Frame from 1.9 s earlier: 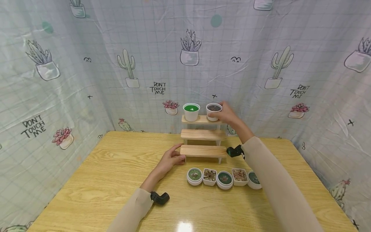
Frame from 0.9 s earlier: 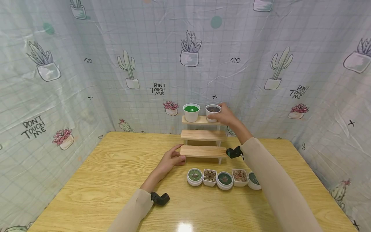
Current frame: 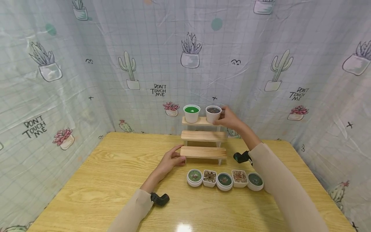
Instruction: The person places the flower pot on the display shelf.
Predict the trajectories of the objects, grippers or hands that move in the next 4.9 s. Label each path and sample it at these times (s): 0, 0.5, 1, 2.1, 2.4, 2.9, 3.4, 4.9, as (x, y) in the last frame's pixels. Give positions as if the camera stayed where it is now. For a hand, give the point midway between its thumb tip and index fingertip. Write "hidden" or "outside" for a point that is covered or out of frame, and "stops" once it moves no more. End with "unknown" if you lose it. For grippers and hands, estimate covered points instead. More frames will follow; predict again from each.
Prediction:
right hand: (216, 115) (223, 118) (236, 128) (255, 152) (261, 156) (269, 167) (274, 176) (272, 182)

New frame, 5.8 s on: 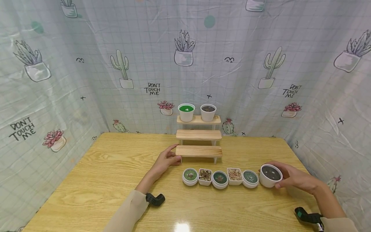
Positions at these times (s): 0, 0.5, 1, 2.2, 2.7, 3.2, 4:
white round pot with black speckled filling: (270, 176) (271, 173) (270, 170) (266, 167) (266, 165) (264, 163) (261, 163)
right hand: (269, 176) (269, 173) (269, 169) (264, 166) (263, 164) (262, 162) (258, 161)

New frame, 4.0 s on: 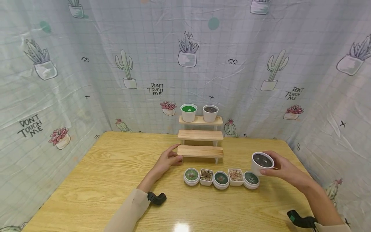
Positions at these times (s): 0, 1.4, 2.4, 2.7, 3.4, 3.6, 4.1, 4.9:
white round pot with black speckled filling: (262, 164) (257, 161) (253, 159) (251, 157) (246, 153) (246, 151) (245, 150) (243, 148)
right hand: (259, 162) (255, 160) (251, 159) (248, 157) (243, 152) (243, 151) (242, 149) (241, 147)

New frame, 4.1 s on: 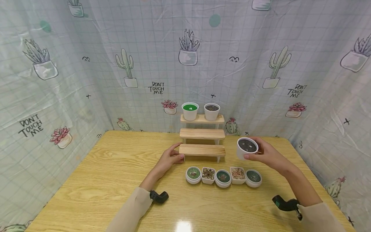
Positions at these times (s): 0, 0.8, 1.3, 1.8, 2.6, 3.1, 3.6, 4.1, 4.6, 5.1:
white round pot with black speckled filling: (247, 149) (245, 146) (242, 145) (239, 144) (236, 142) (234, 141) (230, 140) (227, 137) (223, 134) (221, 133)
right hand: (244, 148) (242, 146) (239, 145) (237, 143) (234, 142) (231, 142) (227, 140) (225, 137) (221, 135) (218, 132)

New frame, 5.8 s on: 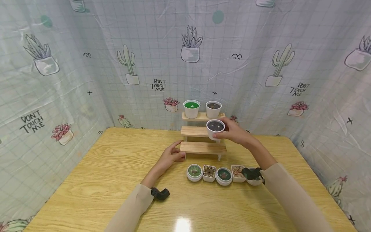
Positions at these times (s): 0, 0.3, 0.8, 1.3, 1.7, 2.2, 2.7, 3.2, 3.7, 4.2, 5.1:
white round pot with black speckled filling: (216, 130) (213, 129) (209, 129) (206, 129) (204, 128) (201, 127) (199, 126) (197, 127) (196, 126) (194, 126) (192, 126)
right hand: (212, 129) (210, 129) (206, 128) (203, 127) (201, 127) (199, 127) (196, 127) (195, 126) (194, 125) (193, 125) (190, 124)

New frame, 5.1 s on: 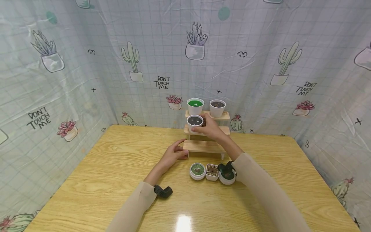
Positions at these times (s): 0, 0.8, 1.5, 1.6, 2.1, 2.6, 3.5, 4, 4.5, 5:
right hand: (194, 123) (194, 122) (195, 123) (195, 124) (195, 124) (200, 124) (218, 130) (232, 133) (245, 141) (251, 153)

